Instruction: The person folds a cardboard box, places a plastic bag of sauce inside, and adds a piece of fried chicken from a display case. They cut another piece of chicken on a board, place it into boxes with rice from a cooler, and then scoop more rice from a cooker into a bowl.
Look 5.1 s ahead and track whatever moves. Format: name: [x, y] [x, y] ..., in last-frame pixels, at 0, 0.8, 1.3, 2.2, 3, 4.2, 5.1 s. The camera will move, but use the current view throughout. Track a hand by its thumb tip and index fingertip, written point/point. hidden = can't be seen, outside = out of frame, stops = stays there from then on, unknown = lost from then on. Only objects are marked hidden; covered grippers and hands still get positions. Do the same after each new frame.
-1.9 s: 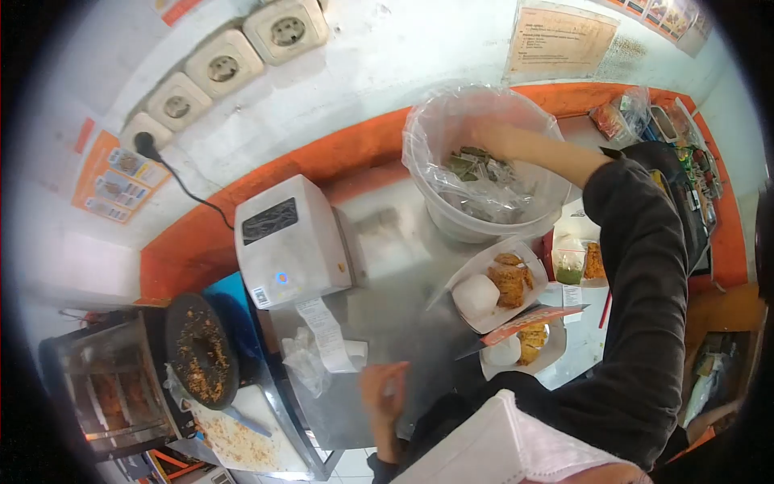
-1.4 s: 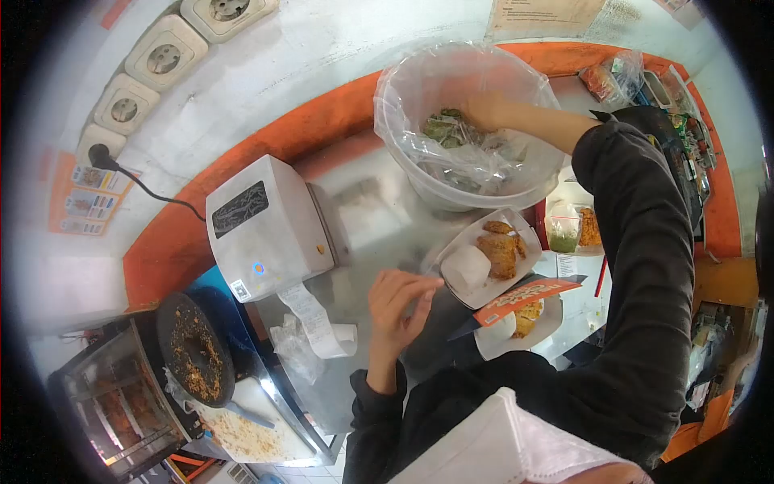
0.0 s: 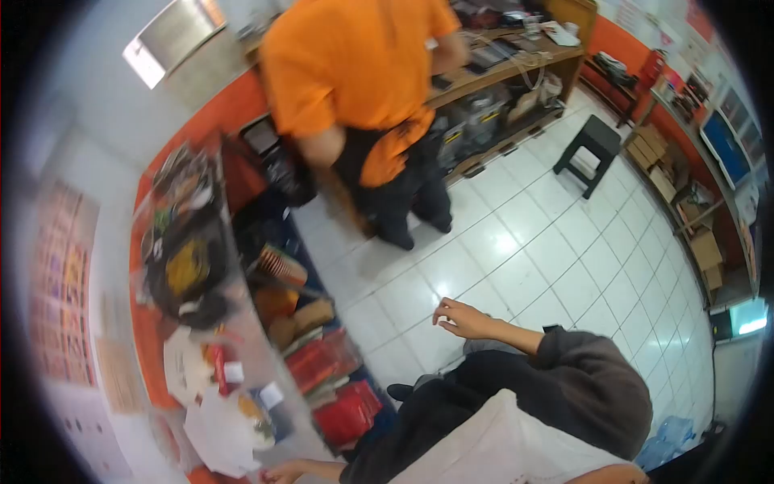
white order slip: hidden [423, 44] [423, 44] [472, 39] [477, 35] [482, 46] [413, 50]
long receipt with QR code: hidden hidden hidden [460, 36] [493, 40] [471, 51] [430, 39]
left hand: [271, 433]/[264, 433] [509, 91]/[505, 88] [466, 80]/[465, 82] [462, 25]/[449, 15] [496, 31]/[494, 31] [478, 42]/[477, 43] [418, 51]/[419, 52]
right hand: [439, 324]/[435, 320] [540, 100]/[536, 93] [473, 48]/[474, 54] [471, 36]/[464, 29] [483, 32]/[485, 38] [465, 44]/[463, 44] [435, 22]/[433, 21]

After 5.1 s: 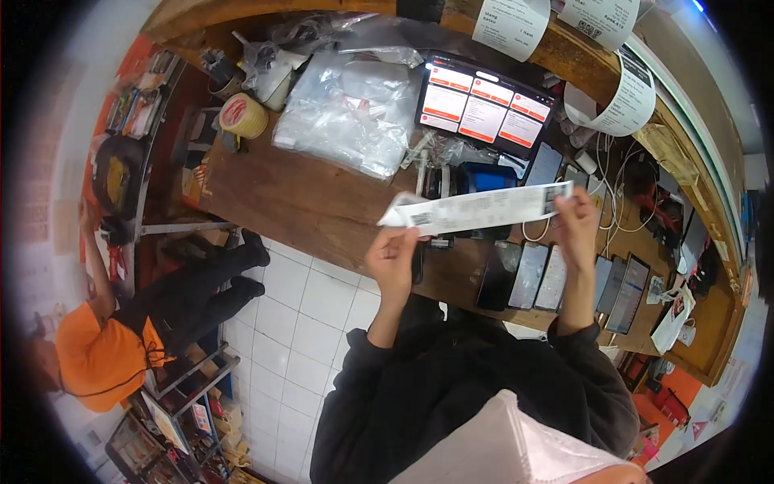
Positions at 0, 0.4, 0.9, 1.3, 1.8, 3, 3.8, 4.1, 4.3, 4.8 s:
white order slip: [409, 214] [405, 205] [373, 210] [351, 221] [353, 226] [359, 216] stops
long receipt with QR code: [502, 206] [675, 160] [669, 156] [677, 152] stops
left hand: [412, 229]/[412, 230] [406, 204]/[399, 206] [370, 198]/[372, 190] [342, 208]/[348, 208] [344, 209]/[348, 208] [343, 205]/[346, 201] [345, 209]/[349, 206] stops
right hand: [557, 198]/[561, 190] [700, 127]/[708, 122] [699, 146]/[692, 124] [690, 163]/[715, 144] [490, 146]/[491, 132] [481, 146]/[483, 136] [479, 144]/[478, 135] [480, 147]/[484, 140] [478, 148]/[481, 140] [491, 145]/[494, 140]

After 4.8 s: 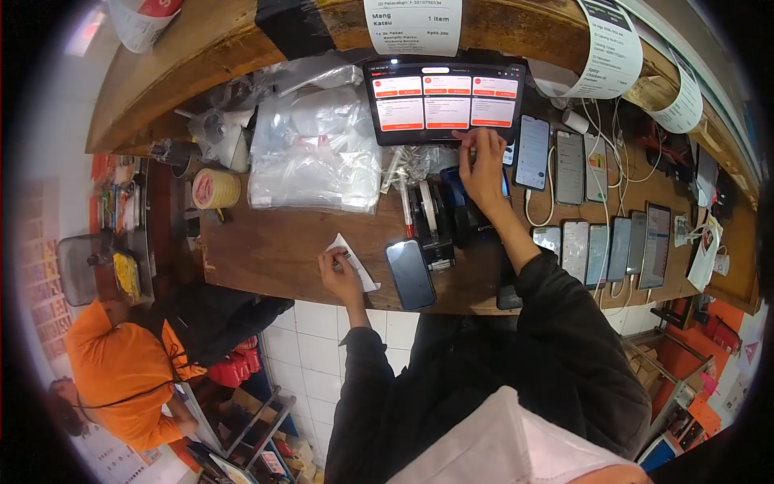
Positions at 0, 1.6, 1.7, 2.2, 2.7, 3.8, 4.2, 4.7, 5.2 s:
white order slip: [354, 263] outside outside outside outside outside stops
left hand: [340, 253]/[343, 249] outside outside outside outside outside outside outside outside
right hand: [463, 145]/[465, 139] outside outside outside outside outside outside outside outside

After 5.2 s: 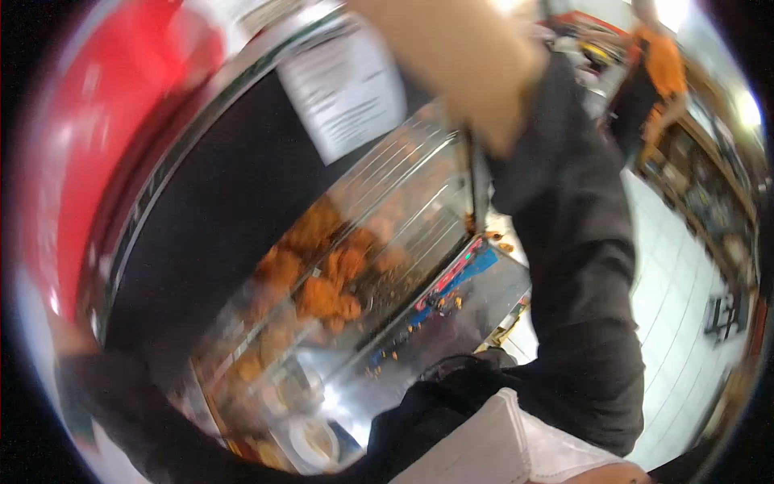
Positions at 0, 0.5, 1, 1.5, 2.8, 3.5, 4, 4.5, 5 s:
red and white cardboard food box: [103, 133] hidden [471, 182] [600, 288] [507, 334] [515, 378] [484, 314] [484, 295] [484, 295]
sliding glass door: [363, 248] [363, 248] [363, 248] [363, 248] [363, 248] [363, 248] [363, 248] [368, 227] [305, 291]
clear plastic bag: [458, 184] [458, 184] [458, 184] [458, 184] hidden hidden hidden hidden [522, 143]

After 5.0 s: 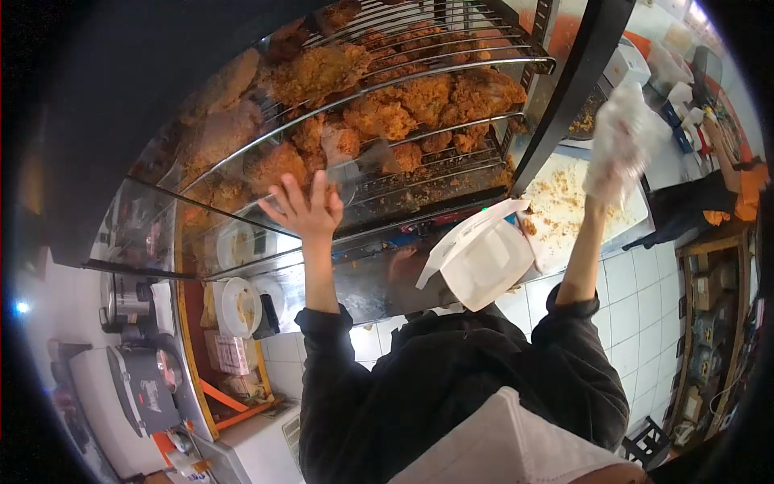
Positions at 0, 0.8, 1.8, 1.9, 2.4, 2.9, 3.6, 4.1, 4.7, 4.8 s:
red and white cardboard food box: [481, 258] [481, 258] [481, 258] [481, 258] [481, 258] [481, 258] [487, 268] [499, 259] hidden hidden
sliding glass door: [284, 151] [214, 220] [249, 191] [251, 189] [254, 183] [265, 175] [405, 146] [335, 177] hidden hidden
clear plastic bag: [623, 139] [462, 92] [551, 170] [551, 172] [550, 266] [570, 249] hidden hidden hidden hidden
piece of fried chicken: [486, 92] hidden [507, 136] [507, 140] [511, 250] [498, 257] [497, 260] [509, 249] hidden hidden
left hand: [341, 189]/[332, 164] [338, 180]/[332, 156] [320, 182]/[303, 154] [319, 184]/[302, 156] [321, 184]/[295, 157] [326, 181]/[294, 154] [486, 143]/[485, 110] [473, 260]/[486, 223] [256, 416]/[248, 406] [243, 409]/[236, 402]
right hand: [606, 148]/[625, 134] [409, 83]/[432, 89] [553, 153]/[559, 130] [554, 158]/[558, 133] [544, 262]/[547, 237] [557, 253]/[561, 232] [525, 231]/[527, 224] [522, 230]/[522, 217] [282, 270]/[277, 265] [241, 285]/[237, 282]

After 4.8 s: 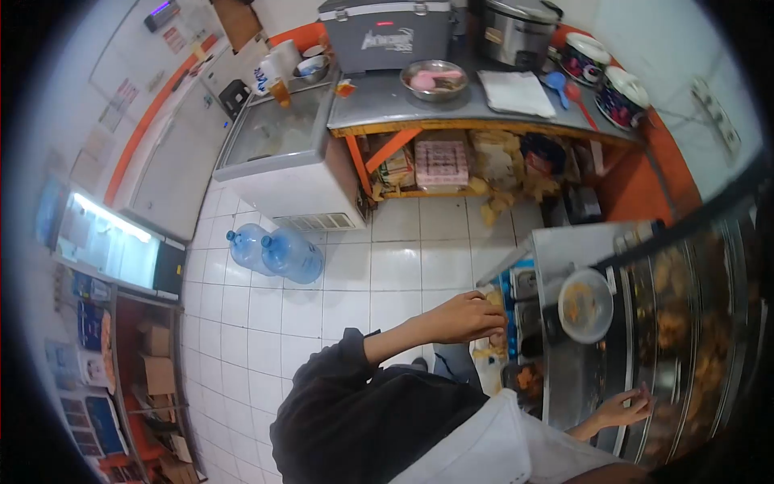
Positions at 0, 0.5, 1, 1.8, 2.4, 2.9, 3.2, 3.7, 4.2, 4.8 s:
steel mixing bowl: [311, 70] [311, 70] [311, 70] [310, 89] [304, 102] [305, 94] [319, 89] [346, 81] [351, 74] [364, 77]
large blue plastic scoop: [311, 73] [311, 73] [311, 73] [305, 90] [299, 104] [299, 95] [312, 89] [346, 75] [377, 65] [352, 71]
white rice paddle: hidden hidden [318, 71] [320, 93] [314, 103] [314, 95] [323, 85] [361, 76] [393, 68] [406, 84]
small white plastic container: [311, 63] [311, 63] [311, 63] [313, 70] [285, 50] hidden hidden hidden hidden hidden
left hand: [495, 332]/[508, 323] [413, 157]/[412, 154] [304, 78]/[298, 86] [301, 103]/[296, 104] [294, 116]/[289, 119] [296, 108]/[288, 112] [311, 103]/[301, 105] [337, 94]/[324, 92] [348, 83]/[338, 79] [359, 81]/[363, 87]
right hand: [644, 389]/[647, 383] [512, 119]/[507, 115] [401, 87]/[400, 85] [303, 59]/[305, 56] [278, 45]/[278, 42] [270, 45]/[267, 40] [319, 85]/[325, 82] [356, 83]/[358, 80] [380, 76]/[384, 70] [403, 89]/[399, 90]

